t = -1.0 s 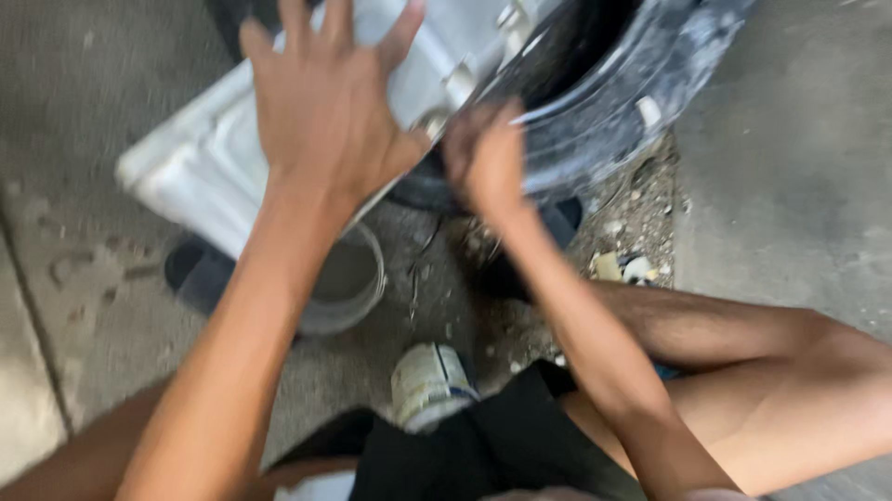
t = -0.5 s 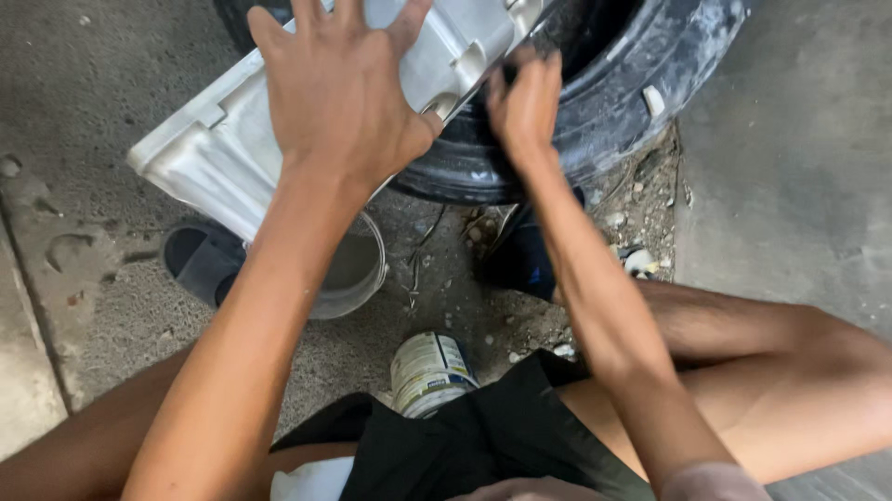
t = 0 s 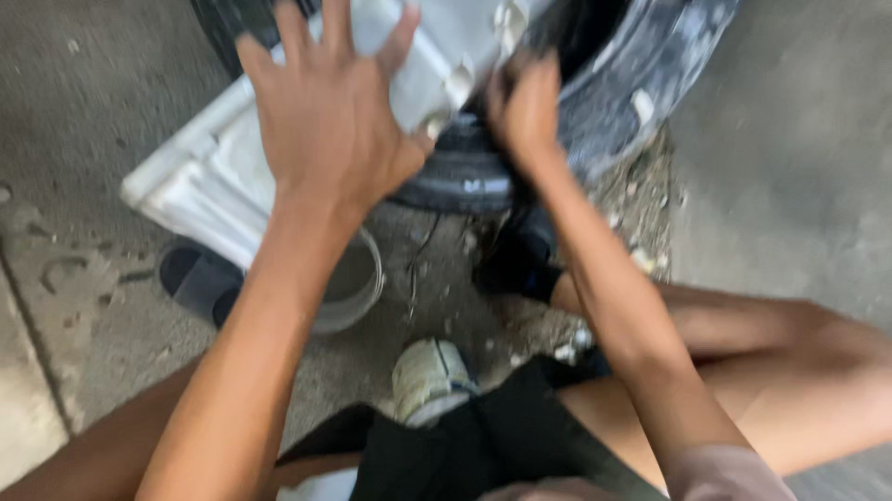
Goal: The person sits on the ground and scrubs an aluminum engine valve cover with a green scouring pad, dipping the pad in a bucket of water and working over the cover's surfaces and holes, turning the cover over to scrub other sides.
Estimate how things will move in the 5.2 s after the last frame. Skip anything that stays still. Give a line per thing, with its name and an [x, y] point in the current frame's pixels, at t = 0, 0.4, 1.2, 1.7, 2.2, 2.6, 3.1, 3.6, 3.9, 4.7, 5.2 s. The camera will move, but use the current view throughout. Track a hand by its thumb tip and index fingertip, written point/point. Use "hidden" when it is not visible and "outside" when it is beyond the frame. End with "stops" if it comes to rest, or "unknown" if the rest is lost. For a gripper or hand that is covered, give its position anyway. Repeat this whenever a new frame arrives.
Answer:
aluminum engine valve cover: [397, 70] [397, 64] [375, 54] [371, 55] [368, 54] [368, 59] [366, 61] [372, 59] [378, 60] [375, 55] [373, 62]
green scouring pad: hidden hidden [479, 59] [470, 68] [454, 92] [472, 74] [439, 118] [401, 169] hidden hidden hidden
left hand: [420, 123]/[404, 3] [412, 129]/[399, 2] [391, 130]/[367, 23] [380, 136]/[360, 18] [377, 140]/[363, 21] [381, 137]/[364, 26] [382, 140]/[362, 26] [391, 133]/[376, 18] [394, 129]/[379, 13] [411, 118]/[386, 8] [407, 117]/[394, 5]
right hand: [483, 92]/[489, 85] [474, 90]/[486, 85] [454, 85]/[452, 86] [440, 93]/[442, 107] [439, 101]/[442, 105] [443, 95]/[451, 100] [412, 139]/[416, 137] [404, 164]/[403, 157] [372, 218]/[372, 219] [362, 231]/[364, 230] [367, 222]/[362, 211]

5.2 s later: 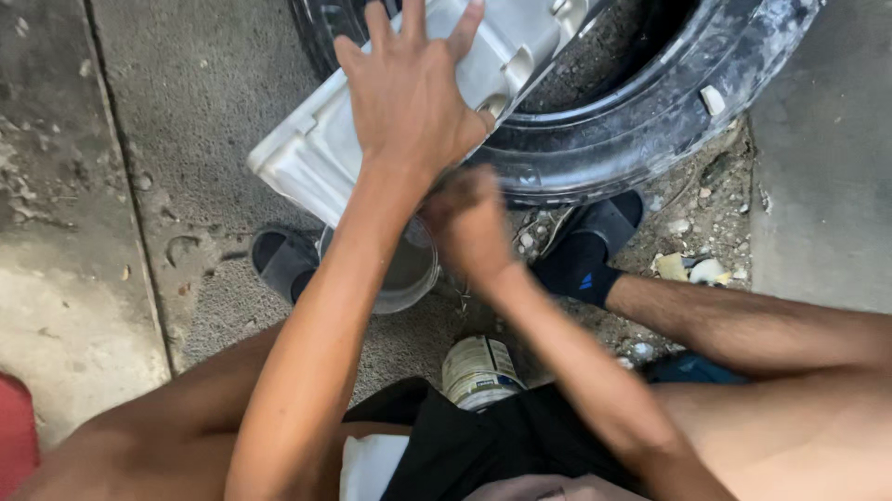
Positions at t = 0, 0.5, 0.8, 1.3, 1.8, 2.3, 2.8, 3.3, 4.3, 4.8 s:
aluminum engine valve cover: [446, 63] [460, 50] [458, 67] [458, 55] [407, 66] [334, 101] [349, 104] [366, 109] [374, 128] [362, 114]
green scouring pad: hidden hidden hidden [513, 118] [468, 90] [425, 113] [435, 108] [447, 130] [446, 17] [441, 38]
left hand: [474, 114]/[469, 8] [494, 95]/outside [477, 118]/[466, 17] [490, 101]/[460, 2] [437, 126]/[369, 32] [390, 182]/[289, 122] [408, 104]/[291, 34] outside outside outside
right hand: [432, 214]/[428, 204] [413, 232]/[414, 231] [541, 84]/[550, 68] [515, 141]/[508, 112] [452, 138]/[452, 93] [428, 150]/[411, 121] [435, 146]/[418, 103] [446, 153]/[439, 126] [458, 78]/[449, 15] [448, 82]/[442, 15]

